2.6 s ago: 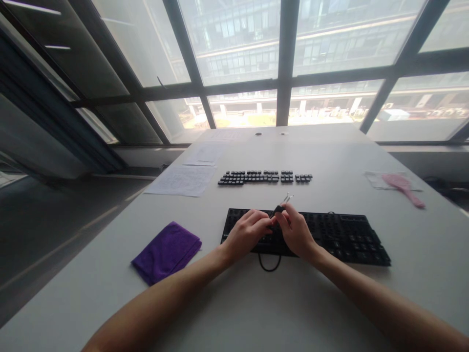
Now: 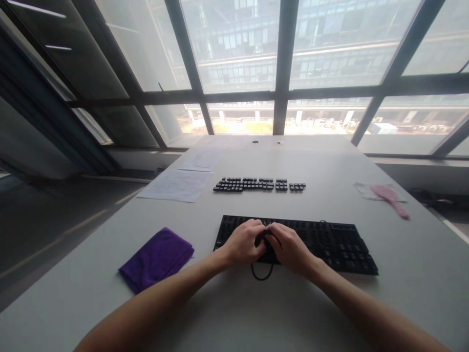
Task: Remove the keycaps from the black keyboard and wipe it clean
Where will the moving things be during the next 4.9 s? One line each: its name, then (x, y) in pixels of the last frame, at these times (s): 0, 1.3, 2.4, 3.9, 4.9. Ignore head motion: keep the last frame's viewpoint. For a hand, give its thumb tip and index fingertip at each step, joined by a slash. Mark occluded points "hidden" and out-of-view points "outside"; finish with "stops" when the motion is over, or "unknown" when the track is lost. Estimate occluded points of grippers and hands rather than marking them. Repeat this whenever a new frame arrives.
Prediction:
wire keycap puller with black handle: (267, 231) (274, 220) (279, 215) (283, 213) (275, 231)
left hand: (264, 242)/(267, 241) (270, 238)/(267, 235) (266, 229)/(269, 225) (250, 192)/(251, 193) (271, 243)/(274, 239)
right hand: (270, 236)/(269, 242) (273, 225)/(272, 228) (277, 218)/(276, 224) (281, 215)/(279, 220) (275, 237)/(273, 240)

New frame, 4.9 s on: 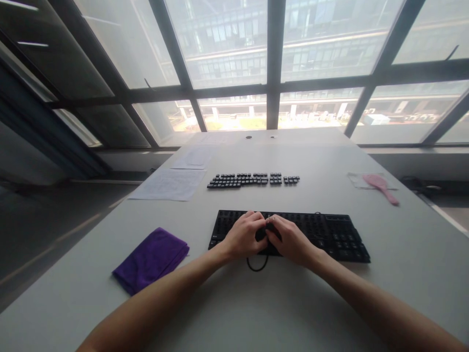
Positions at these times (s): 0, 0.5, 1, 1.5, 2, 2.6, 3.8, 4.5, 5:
wire keycap puller with black handle: (269, 225) (276, 222) (279, 218) (281, 213) (279, 214) (280, 213) (276, 224) (283, 216) (284, 214)
black keycap: hidden hidden (268, 229) (271, 229) (241, 187) (239, 186) hidden hidden hidden
left hand: (266, 237)/(268, 233) (272, 235)/(271, 234) (272, 236)/(272, 227) (269, 232)/(274, 230) (244, 189)/(245, 189) (244, 186)/(244, 186) (275, 239)/(274, 235) (274, 231)/(275, 224) (274, 231)/(278, 229)
right hand: (269, 230)/(267, 233) (271, 226)/(271, 231) (275, 221)/(272, 226) (276, 217)/(276, 224) (274, 217)/(275, 226) (275, 216)/(275, 225) (276, 228)/(275, 235) (279, 219)/(278, 224) (280, 216)/(282, 224)

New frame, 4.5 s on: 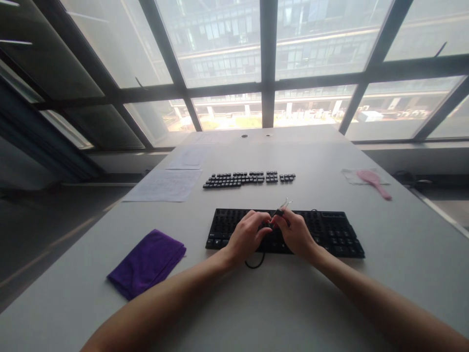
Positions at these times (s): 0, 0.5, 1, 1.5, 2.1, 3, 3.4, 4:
wire keycap puller with black handle: (278, 213) (280, 211) (278, 212) (278, 213) (287, 205) (277, 221) (294, 209) (284, 216)
black keycap: (269, 225) (272, 226) (243, 187) (242, 187) hidden hidden hidden hidden
left hand: (271, 229)/(271, 222) (270, 229)/(274, 226) (246, 189)/(247, 188) (244, 186)/(245, 186) (240, 179)/(242, 179) (268, 227)/(276, 228) (280, 234)/(279, 230) (280, 237)/(279, 227)
right hand: (275, 216)/(274, 222) (276, 214)/(278, 222) (274, 215)/(274, 221) (274, 216)/(273, 223) (281, 206)/(280, 215) (277, 224)/(278, 231) (286, 214)/(285, 220) (282, 220)/(281, 227)

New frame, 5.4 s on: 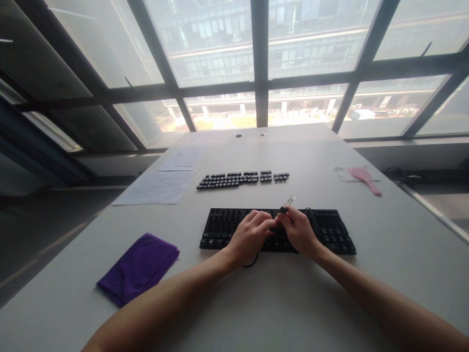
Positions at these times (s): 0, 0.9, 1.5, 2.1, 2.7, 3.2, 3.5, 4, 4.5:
wire keycap puller with black handle: (283, 210) (284, 209) (289, 207) (280, 218) (293, 214) (281, 221) (286, 219) (288, 215) (291, 209)
black keycap: (275, 226) (239, 185) hidden hidden hidden hidden hidden hidden hidden
black keycap: hidden hidden hidden hidden hidden hidden hidden (279, 226) (267, 205)
left hand: (273, 232)/(277, 229) (243, 187)/(243, 186) (241, 181)/(241, 179) (271, 220)/(278, 224) (282, 232)/(281, 230) (282, 234)/(278, 231) (281, 235)/(281, 232) (283, 232)/(280, 224) (269, 208)/(269, 205)
right hand: (279, 214)/(279, 221) (278, 213)/(277, 221) (283, 208)/(281, 216) (279, 222)/(279, 228) (289, 216)/(286, 219) (280, 225)/(278, 232) (283, 224)/(281, 226) (285, 218)/(283, 222) (286, 213)/(286, 220)

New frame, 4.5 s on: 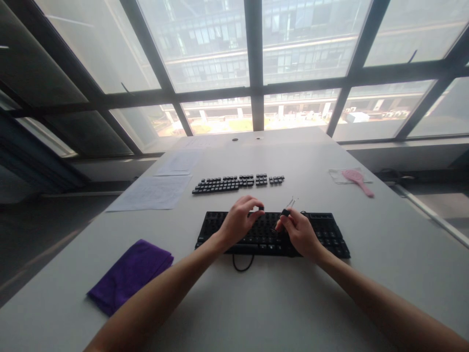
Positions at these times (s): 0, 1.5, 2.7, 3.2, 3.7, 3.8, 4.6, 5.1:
wire keycap puller with black handle: (285, 212) (291, 212) (301, 206) (302, 206) (300, 205) (301, 205) (300, 205) (295, 211)
black keycap: hidden hidden (287, 232) (251, 191) (249, 189) (249, 188) hidden hidden
left hand: (262, 212)/(263, 208) (268, 210)/(271, 211) (288, 235)/(290, 234) (251, 191)/(252, 191) (250, 189)/(249, 189) (249, 189)/(249, 189) (252, 186)/(253, 187) (267, 233)/(273, 230)
right hand: (280, 216)/(280, 223) (287, 215)/(285, 219) (296, 206)/(294, 214) (296, 206)/(294, 214) (296, 205)/(293, 214) (296, 205)/(294, 215) (295, 205)/(294, 214) (289, 212)/(288, 221)

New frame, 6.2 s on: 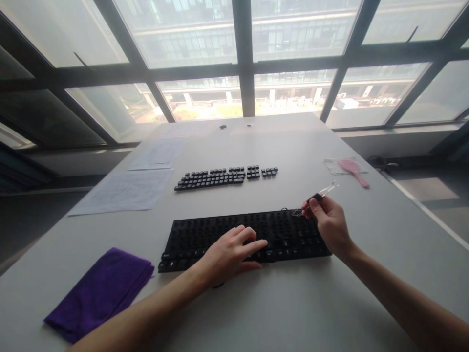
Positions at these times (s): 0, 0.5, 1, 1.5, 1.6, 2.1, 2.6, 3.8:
black keyboard: (248, 238) (238, 230) stops
wire keycap puller with black handle: (317, 198) (306, 207) (293, 215) (302, 207) (302, 208) (307, 206) (310, 202) (311, 204)
black keycap: hidden hidden hidden (292, 221) (293, 222) (297, 219) (267, 180) (269, 180)
left hand: (261, 269)/(267, 246) (267, 239)/(268, 231) (293, 230)/(287, 225) (293, 227)/(295, 224) (293, 227)/(295, 224) (295, 224)/(299, 222) (270, 182)/(270, 181) (286, 202)/(288, 202)
right hand: (309, 198)/(305, 207) (301, 210)/(297, 213) (292, 218)/(291, 224) (298, 214)/(297, 219) (298, 214)/(297, 218) (302, 209)/(301, 215) (305, 204)/(302, 212) (307, 207)/(305, 212)

